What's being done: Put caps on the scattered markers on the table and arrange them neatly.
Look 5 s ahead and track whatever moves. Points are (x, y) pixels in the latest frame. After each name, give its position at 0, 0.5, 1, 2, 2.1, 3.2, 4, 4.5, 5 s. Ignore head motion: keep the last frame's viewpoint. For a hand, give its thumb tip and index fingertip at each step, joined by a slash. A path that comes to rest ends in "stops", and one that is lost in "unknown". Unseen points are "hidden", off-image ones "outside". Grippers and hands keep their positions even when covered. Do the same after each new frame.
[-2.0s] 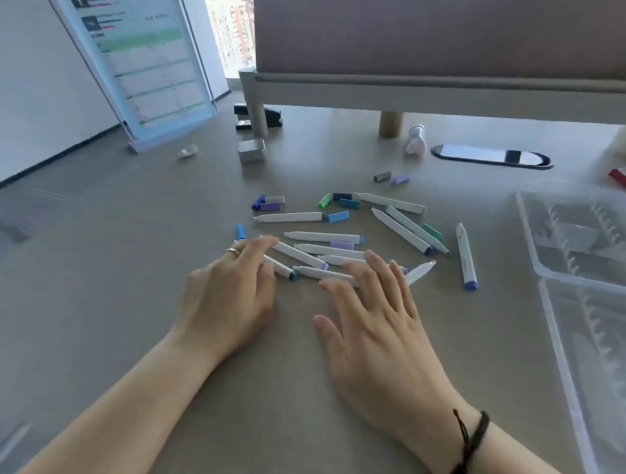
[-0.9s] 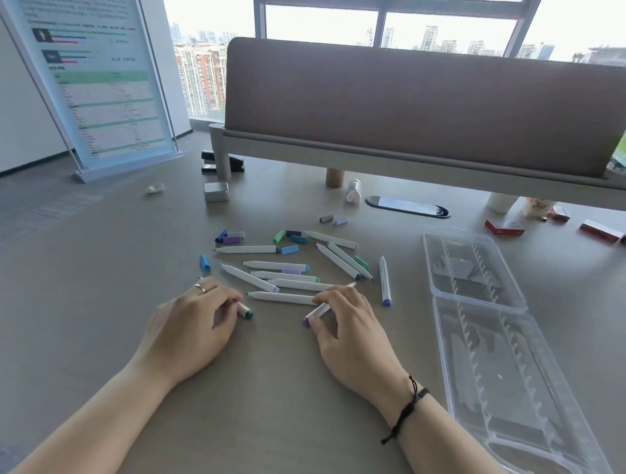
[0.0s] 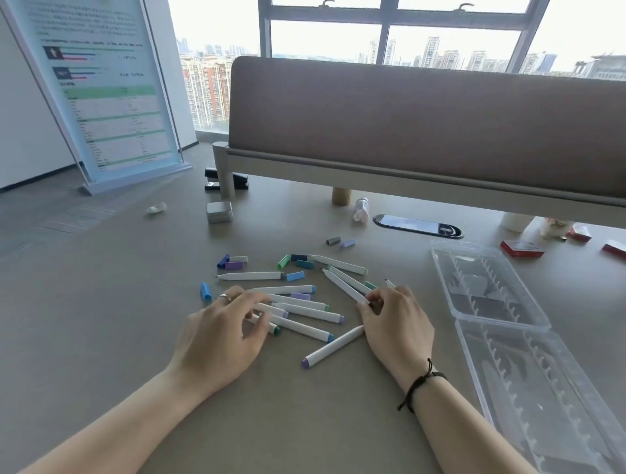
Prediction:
white marker with navy end: (345, 287) (346, 288) (348, 289) (335, 302) (333, 302) (331, 313) (323, 322) (310, 318) (306, 380)
navy cap: (299, 257) (305, 254) (299, 255) (282, 286) (277, 279) (289, 300) (274, 313) (263, 309) (254, 383)
left hand: (266, 318)/(267, 303) (299, 247)/(307, 249) (297, 255)/(305, 250) (286, 297)/(291, 285) (280, 287)/(285, 280) (286, 296)/(288, 297) (313, 322)/(309, 325) (301, 316)/(295, 325) (281, 286)/(273, 309)
right hand: (365, 297)/(366, 301) (366, 296)/(368, 304) (368, 297)/(369, 306) (361, 323)/(360, 321) (357, 323)/(358, 322) (356, 325)/(356, 323) (335, 346)/(342, 323) (339, 336)/(344, 326) (321, 381)/(329, 376)

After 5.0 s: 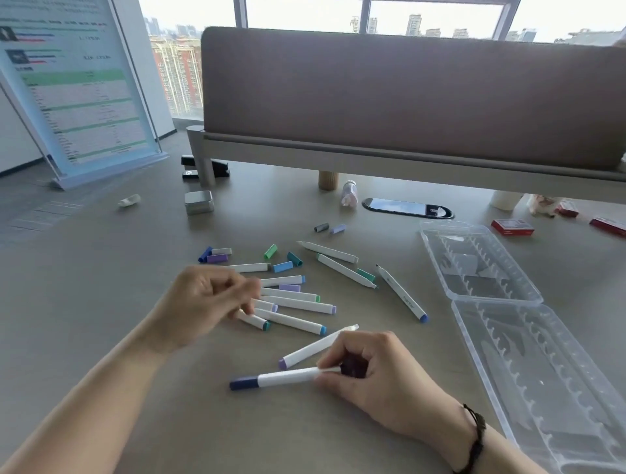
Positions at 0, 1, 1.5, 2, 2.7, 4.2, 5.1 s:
white marker with navy end: (298, 376) (259, 390) stops
navy cap: (244, 383) (203, 389) stops
white marker with royal blue end: (402, 293) (402, 293) (368, 289) (342, 288) (324, 327) (298, 332) (274, 360)
royal blue cap: (205, 254) (205, 254) hidden hidden (248, 272) (263, 319) (221, 362)
white marker with gray end: (245, 268) (245, 268) (231, 279) (242, 283) stops
left hand: (266, 280)/(259, 305) (212, 260)/(215, 247) (207, 261)/(222, 273) (204, 279)/(220, 279) (238, 271)/(252, 252) (299, 335)/(302, 328) (224, 253)/(231, 272)
right hand: (314, 377)/(323, 371) (339, 300)/(339, 300) (383, 309)/(370, 301) (360, 306)/(364, 290) (328, 324)/(322, 307) (310, 336)/(312, 332) (289, 374)/(290, 364)

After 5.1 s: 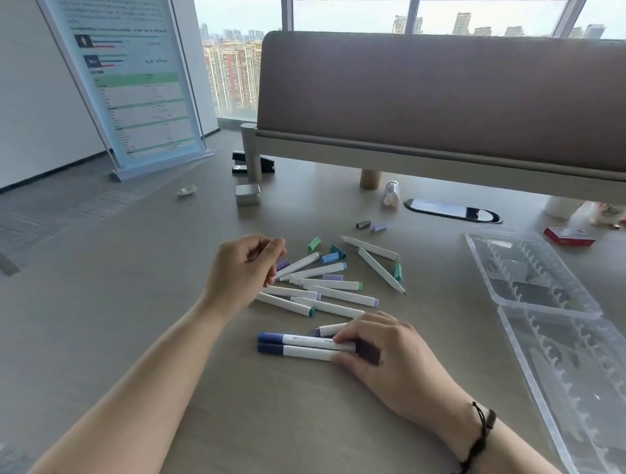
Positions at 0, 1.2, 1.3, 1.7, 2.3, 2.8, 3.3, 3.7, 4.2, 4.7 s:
white marker with royal blue end: (319, 343) (349, 364) stops
royal blue cap: (271, 338) (298, 353) stops
white marker with purple end: (333, 330) (342, 327) (336, 333) (344, 335) (355, 298) (387, 292) (386, 294) (398, 287) (396, 293) (375, 314)
purple cap: (282, 265) (282, 265) (282, 265) (283, 265) (275, 269) (277, 273) (308, 266) (333, 284) (348, 295) (323, 309)
left hand: (277, 240)/(282, 258) (224, 219)/(238, 226) (238, 228)/(247, 235) (275, 265)/(282, 273) (263, 271)/(276, 273) (277, 272)/(276, 274) (302, 265)/(312, 261) (324, 292)/(325, 283) (341, 301)/(343, 299) (324, 285)/(321, 285)
right hand: (334, 356)/(335, 347) (348, 331)/(345, 321) (344, 333)/(340, 321) (352, 327)/(354, 320) (363, 311)/(371, 316) (390, 285)/(381, 299) (388, 294)/(377, 296) (398, 287)/(386, 288) (391, 296)/(380, 292) (356, 319)/(362, 308)

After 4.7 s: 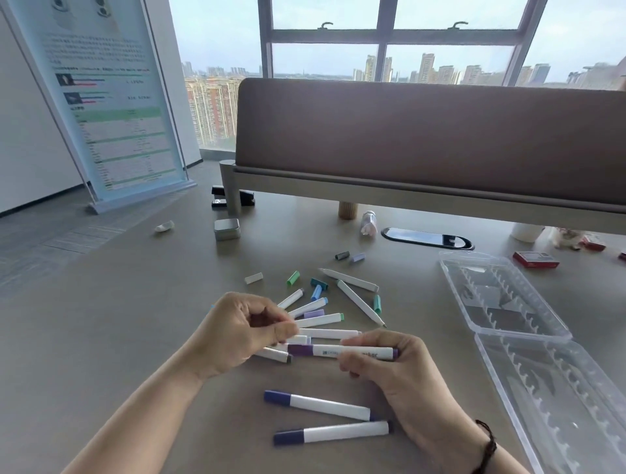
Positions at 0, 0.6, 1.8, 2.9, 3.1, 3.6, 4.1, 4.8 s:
white marker with purple end: (354, 352) (335, 382) stops
purple cap: (300, 350) (289, 380) stops
white marker with lavender end: (328, 334) (328, 334) (349, 304) (380, 314) stops
lavender cap: (314, 314) (314, 314) (314, 314) (326, 319) (322, 312) (311, 307) (318, 315) (315, 318)
left hand: (301, 325)/(297, 325) (235, 262)/(241, 283) (241, 276)/(256, 293) (327, 320)/(327, 321) (324, 312)/(320, 318) (321, 320)/(312, 299) (324, 326)/(326, 311) (328, 332)/(332, 321)
right hand: (333, 360)/(339, 347) (333, 364)/(334, 362) (363, 323)/(362, 319) (390, 309)/(389, 316) (386, 314)/(386, 313) (385, 312)/(387, 318) (383, 316)/(375, 314) (387, 312)/(381, 311)

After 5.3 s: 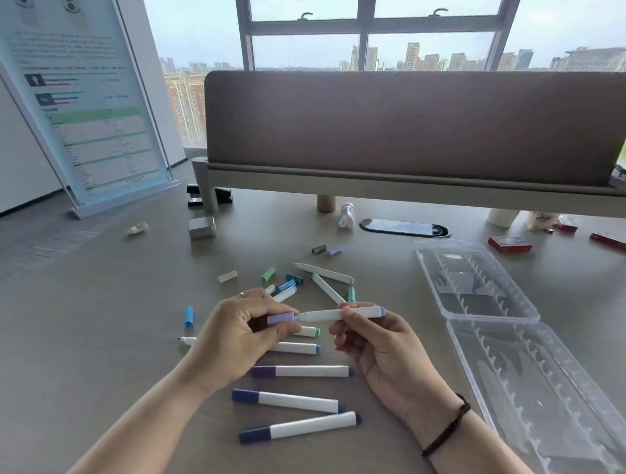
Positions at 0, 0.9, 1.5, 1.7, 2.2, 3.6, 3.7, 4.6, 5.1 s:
white marker with lavender end: (340, 314) (328, 324) (292, 375) (288, 384) (302, 385) stops
lavender cap: (281, 319) (276, 321) (250, 375) (250, 386) stops
white marker with light blue end: (285, 294) (285, 294) (285, 294) (285, 294) (270, 305) (324, 307) (325, 305) (336, 293) (332, 296)
light blue cap: (287, 286) (287, 286) (287, 286) (287, 286) (287, 286) (292, 285) (292, 284) (263, 296) (273, 307)
left hand: (299, 328)/(304, 310) (311, 328)/(304, 329) (187, 284)/(191, 285) (196, 297)/(205, 297) (199, 311)/(215, 299) (299, 287)/(288, 287) (296, 286)/(289, 285) (274, 305)/(273, 295) (284, 315)/(288, 294)
right hand: (341, 314)/(335, 312) (321, 327)/(315, 327) (292, 376)/(290, 374) (291, 380)/(289, 381) (297, 300)/(283, 295) (327, 302)/(333, 299) (329, 301)/(333, 297) (349, 287)/(342, 289) (342, 291)/(335, 290)

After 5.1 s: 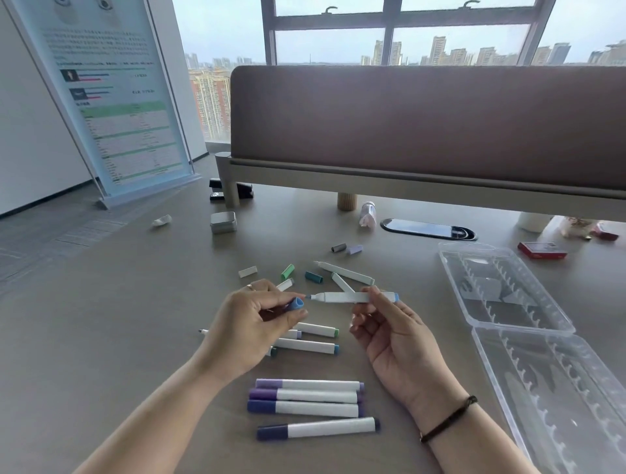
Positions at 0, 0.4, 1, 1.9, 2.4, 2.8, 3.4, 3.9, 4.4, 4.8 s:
white marker with light blue end: (353, 297) (346, 305) (341, 309) (334, 322) (305, 370) (315, 373) stops
light blue cap: (293, 305) (293, 311) (289, 314) (285, 322) (266, 369) stops
white marker with teal end: (272, 352) (272, 352) (272, 352) (272, 352) (272, 352) (272, 352) (241, 345) (320, 288) (347, 294) (342, 297)
left hand: (304, 313)/(310, 293) (306, 321)/(311, 298) (314, 323)/(321, 297) (325, 330)/(318, 328) (223, 258)/(232, 272) (228, 267)/(238, 274) (224, 258)/(234, 262) (203, 250)/(216, 253) (303, 274)/(315, 263) (315, 278)/(325, 265)
right hand: (365, 293)/(357, 292) (354, 301)/(348, 300) (345, 303)/(336, 313) (328, 325)/(326, 325) (308, 368)/(310, 359) (321, 340)/(322, 344) (236, 347)/(245, 337) (328, 311)/(326, 318) (366, 303)/(365, 301) (366, 301)/(366, 300)

